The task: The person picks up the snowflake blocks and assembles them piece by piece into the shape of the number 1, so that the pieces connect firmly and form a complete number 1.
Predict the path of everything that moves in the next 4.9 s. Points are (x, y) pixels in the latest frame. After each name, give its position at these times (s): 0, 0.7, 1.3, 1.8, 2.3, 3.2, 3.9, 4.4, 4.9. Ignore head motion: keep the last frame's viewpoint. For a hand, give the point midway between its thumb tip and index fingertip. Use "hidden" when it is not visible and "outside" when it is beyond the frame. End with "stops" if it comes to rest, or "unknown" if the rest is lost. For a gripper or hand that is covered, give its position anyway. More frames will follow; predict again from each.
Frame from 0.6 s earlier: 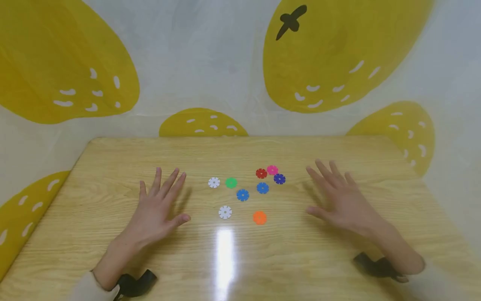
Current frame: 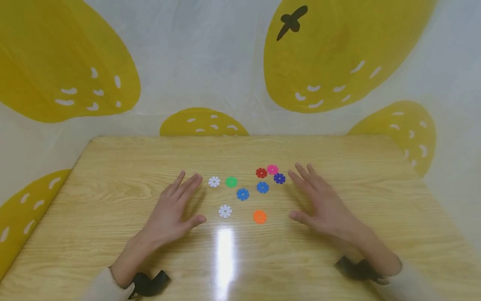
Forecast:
white snowflake block: (225, 212) (225, 212) (225, 212) (225, 212) (225, 212) (225, 213) (232, 217) stops
orange snowflake block: (260, 217) (260, 217) (260, 217) (260, 217) (260, 217) (261, 213) (258, 212) (252, 208) (249, 208)
left hand: (208, 199) (222, 204) (226, 208) (229, 211) (231, 213) (231, 215) (236, 218) (239, 215) (239, 214)
right hand: (295, 195) (280, 198) (272, 208) (264, 214) (261, 218) (263, 216) (260, 214) (255, 209) (254, 210)

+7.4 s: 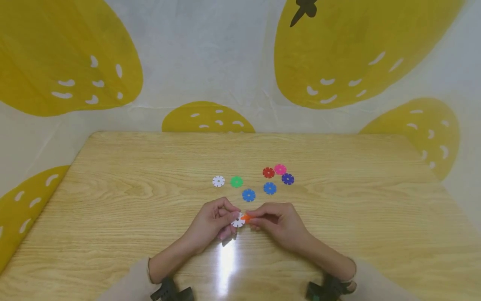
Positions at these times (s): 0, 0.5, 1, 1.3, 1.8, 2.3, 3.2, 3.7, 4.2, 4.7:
white snowflake block: (238, 220) (238, 220) (239, 219) (238, 219) (238, 217) (235, 210) (238, 215) (239, 213) (236, 213) (234, 217)
left hand: (243, 215) (243, 216) (243, 214) (242, 214) (239, 211) (239, 205) (239, 212) (241, 208) (250, 215) (252, 218)
right hand: (255, 221) (254, 221) (255, 219) (255, 219) (257, 216) (254, 218) (252, 219) (254, 214) stops

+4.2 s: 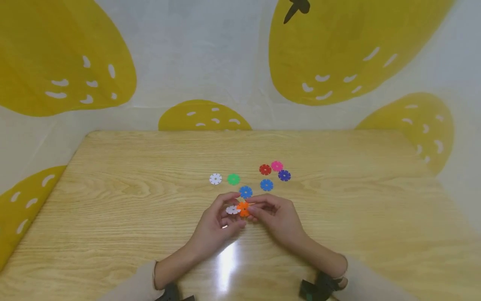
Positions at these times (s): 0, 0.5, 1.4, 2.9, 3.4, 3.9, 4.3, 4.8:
white snowflake block: (232, 210) (231, 214) (219, 211) stops
orange snowflake block: (243, 209) (241, 212) (230, 209) stops
blue snowflake block: (246, 192) (246, 192) (246, 192) (249, 190) (250, 190) (249, 196) (246, 205) (244, 208)
left hand: (247, 212) (248, 215) (238, 210) stops
right hand: (253, 208) (252, 211) (263, 195) (249, 191) (251, 193) (250, 201) (245, 211) (245, 215)

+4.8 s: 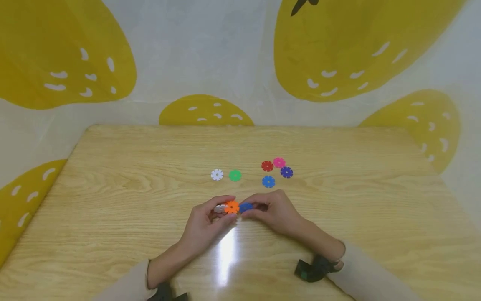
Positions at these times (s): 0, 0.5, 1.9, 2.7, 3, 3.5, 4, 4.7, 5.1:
white snowflake block: (220, 209) (220, 208) (218, 209) (218, 208) (218, 208) (215, 215) stops
orange snowflake block: (232, 207) (232, 207) (229, 208) (229, 206) (229, 205) (225, 212) (223, 213) stops
blue snowflake block: (246, 207) (243, 202) (237, 206) (239, 201) (239, 201) (236, 206) (233, 209) stops
right hand: (247, 213) (247, 205) (244, 211) (246, 200) (247, 200) (245, 206) (244, 209) (246, 207) (270, 184)

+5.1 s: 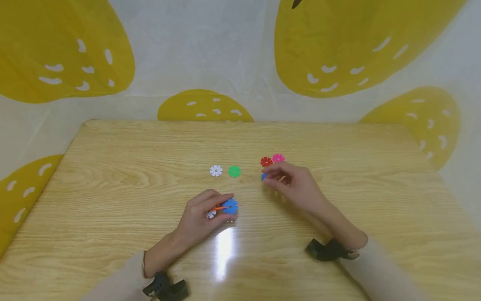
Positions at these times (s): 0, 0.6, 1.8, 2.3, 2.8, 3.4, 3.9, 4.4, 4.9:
blue snowflake block: (265, 177) (265, 177) (264, 188) (268, 188) (264, 183) (251, 189) (245, 193) (242, 195) (240, 198)
right hand: (269, 180) (274, 179) (268, 189) (272, 189) (268, 185) (259, 189) (253, 193) (251, 196) (249, 200)

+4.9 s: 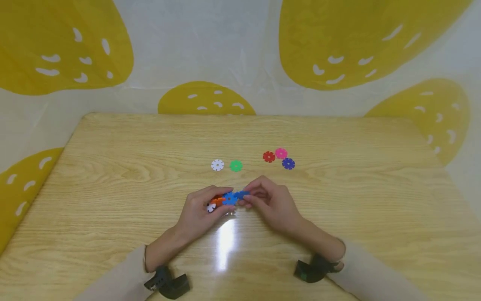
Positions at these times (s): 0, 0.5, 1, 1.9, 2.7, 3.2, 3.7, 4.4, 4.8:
blue snowflake block: (241, 195) (239, 196) (238, 198) (238, 198) (239, 197) (240, 195) (235, 199) stops
right hand: (251, 197) (250, 201) (250, 202) (249, 204) (250, 200) (251, 196) (246, 201) (251, 191) (255, 187)

